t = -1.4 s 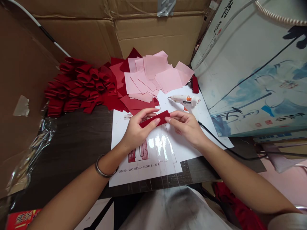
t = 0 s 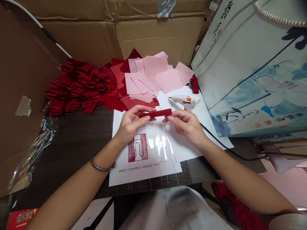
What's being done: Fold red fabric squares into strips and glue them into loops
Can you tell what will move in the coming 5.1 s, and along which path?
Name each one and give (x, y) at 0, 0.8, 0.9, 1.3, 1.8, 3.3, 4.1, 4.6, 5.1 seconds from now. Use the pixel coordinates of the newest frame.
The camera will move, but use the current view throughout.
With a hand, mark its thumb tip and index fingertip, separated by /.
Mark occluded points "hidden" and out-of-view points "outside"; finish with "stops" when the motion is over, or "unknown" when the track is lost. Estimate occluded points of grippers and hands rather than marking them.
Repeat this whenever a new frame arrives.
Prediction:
red fabric strip: (155, 114) (153, 112) (153, 111) (160, 117) (154, 112) (160, 114) (156, 112) (156, 112) (144, 124)
left hand: (150, 117)/(151, 111) (149, 116)/(148, 107) (149, 115)/(147, 107) (157, 122)/(155, 117) (149, 112)/(149, 107) (158, 119)/(154, 115) (155, 115)/(150, 112) (154, 114)/(150, 111) (144, 116)/(145, 115)
right hand: (168, 118)/(166, 118) (171, 127)/(166, 134) (172, 130)/(168, 138) (161, 121)/(157, 120) (164, 121)/(161, 129) (166, 115)/(165, 119) (191, 113)/(191, 115) (171, 117)/(175, 120) (168, 116)/(163, 120)

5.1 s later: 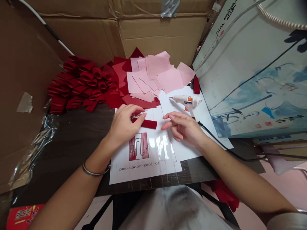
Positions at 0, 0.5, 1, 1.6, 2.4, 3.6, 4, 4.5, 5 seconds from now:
red fabric strip: (145, 123) (149, 123) (146, 128) (154, 127) (148, 125) (148, 123) (146, 132) (135, 120) (135, 120)
left hand: (146, 115)/(146, 114) (160, 122)/(160, 121) (160, 125)/(161, 126) (157, 124)/(159, 125) (162, 126)/(163, 124) (155, 119)/(155, 122) (160, 132)/(160, 137) (157, 130)/(156, 137) (123, 103)/(119, 110)
right hand: (169, 116)/(164, 119) (170, 113)/(156, 123) (164, 130)/(156, 125) (169, 129)/(158, 123) (172, 124)/(162, 125) (168, 130)/(159, 130) (169, 135)/(159, 137) (169, 138)/(159, 141) (185, 107)/(208, 84)

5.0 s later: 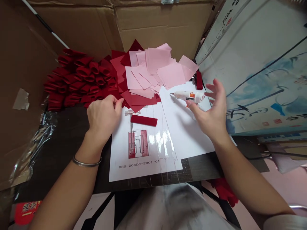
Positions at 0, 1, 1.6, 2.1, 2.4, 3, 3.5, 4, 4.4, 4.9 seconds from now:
red fabric strip: (144, 121) (145, 118) (147, 120) (147, 121) (147, 121) (147, 120) (147, 121) (144, 119) (145, 118) (153, 117)
white hot glue gun: (189, 96) (179, 114) (174, 117) (173, 117) (172, 117) (170, 118) (170, 119) (185, 110) (191, 99) (192, 98)
left hand: (122, 100)/(118, 107) (149, 123)/(151, 114) (148, 122)/(146, 123) (147, 123)/(145, 122) (147, 123)/(144, 123) (147, 124)/(145, 124) (146, 124)/(145, 124) (147, 121)/(145, 118) (146, 123)/(149, 114) (152, 122)/(158, 114)
right hand: (187, 103)/(212, 79) (176, 120)/(183, 124) (172, 123)/(183, 126) (171, 123)/(177, 126) (172, 124)/(174, 127) (171, 123)/(175, 126) (170, 124)/(174, 128) (181, 117)/(184, 123) (185, 105)/(184, 104) (187, 103)/(201, 84)

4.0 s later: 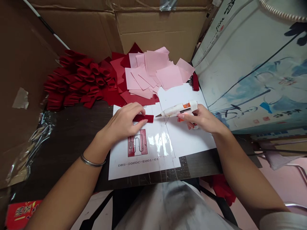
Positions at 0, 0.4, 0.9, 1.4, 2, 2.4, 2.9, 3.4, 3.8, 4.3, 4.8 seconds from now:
red fabric strip: (143, 118) (144, 118) (151, 116) (159, 122) (161, 122) (162, 124) (162, 124) (162, 122) stops
white hot glue gun: (182, 109) (188, 99) stops
left hand: (146, 120)/(144, 117) (145, 122)/(148, 113) (151, 121)/(157, 113) (153, 125)/(164, 121) (158, 126)/(163, 122) (157, 123)/(163, 124) (157, 125)/(164, 124) (158, 122)/(164, 124) (158, 123)/(164, 124) (159, 124)/(162, 122) (162, 127)/(163, 122)
right hand: (178, 115)/(182, 122) (182, 104)/(181, 104) (184, 103)/(197, 85) (167, 127)/(164, 121) (168, 125)/(166, 126) (167, 125)/(164, 123) (167, 124)/(164, 124) (166, 125)/(164, 124) stops

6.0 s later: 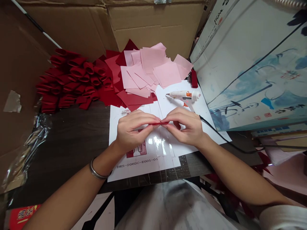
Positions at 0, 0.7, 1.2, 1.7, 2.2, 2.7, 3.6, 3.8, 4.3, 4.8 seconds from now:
red fabric strip: (160, 123) (160, 122) (161, 121) (161, 120) (161, 120) (160, 118) (160, 119) (160, 118) (161, 117) (159, 120)
left hand: (157, 124)/(162, 124) (160, 124)/(162, 123) (159, 122)/(161, 121) (159, 122)/(160, 120) (158, 121)/(160, 121) (156, 121)/(159, 120) (156, 121)/(160, 120) (153, 116)/(156, 114) (151, 115)/(148, 104) (156, 121)/(160, 121)
right hand: (164, 125)/(162, 123) (166, 123)/(163, 123) (164, 122)/(163, 123) (164, 121)/(162, 121) (165, 121)/(162, 122) (165, 121)/(162, 121) (166, 120)/(162, 121) (168, 119)/(164, 119) (168, 117)/(165, 118) (164, 123)/(161, 122)

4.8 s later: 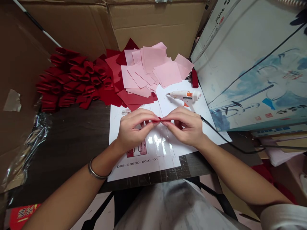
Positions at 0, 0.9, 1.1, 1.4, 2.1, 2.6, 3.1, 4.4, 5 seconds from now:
red fabric strip: (160, 120) (158, 124) (159, 132) (158, 131) (159, 132) (159, 133) (158, 133) (159, 120) (150, 113)
left hand: (156, 121)/(160, 121) (157, 121)/(159, 123) (156, 122)/(157, 123) (156, 120)/(157, 121) (158, 123)/(158, 122) (158, 123)/(160, 122) (157, 121)/(158, 121) (157, 120)/(156, 119) (151, 111)/(149, 111)
right hand: (164, 123)/(161, 122) (164, 124)/(163, 122) (164, 122)/(164, 123) (163, 122)/(164, 122) (163, 123)/(163, 123) (164, 122)/(164, 123) (162, 122)/(162, 122) (162, 120)/(163, 119) (159, 121)/(157, 113)

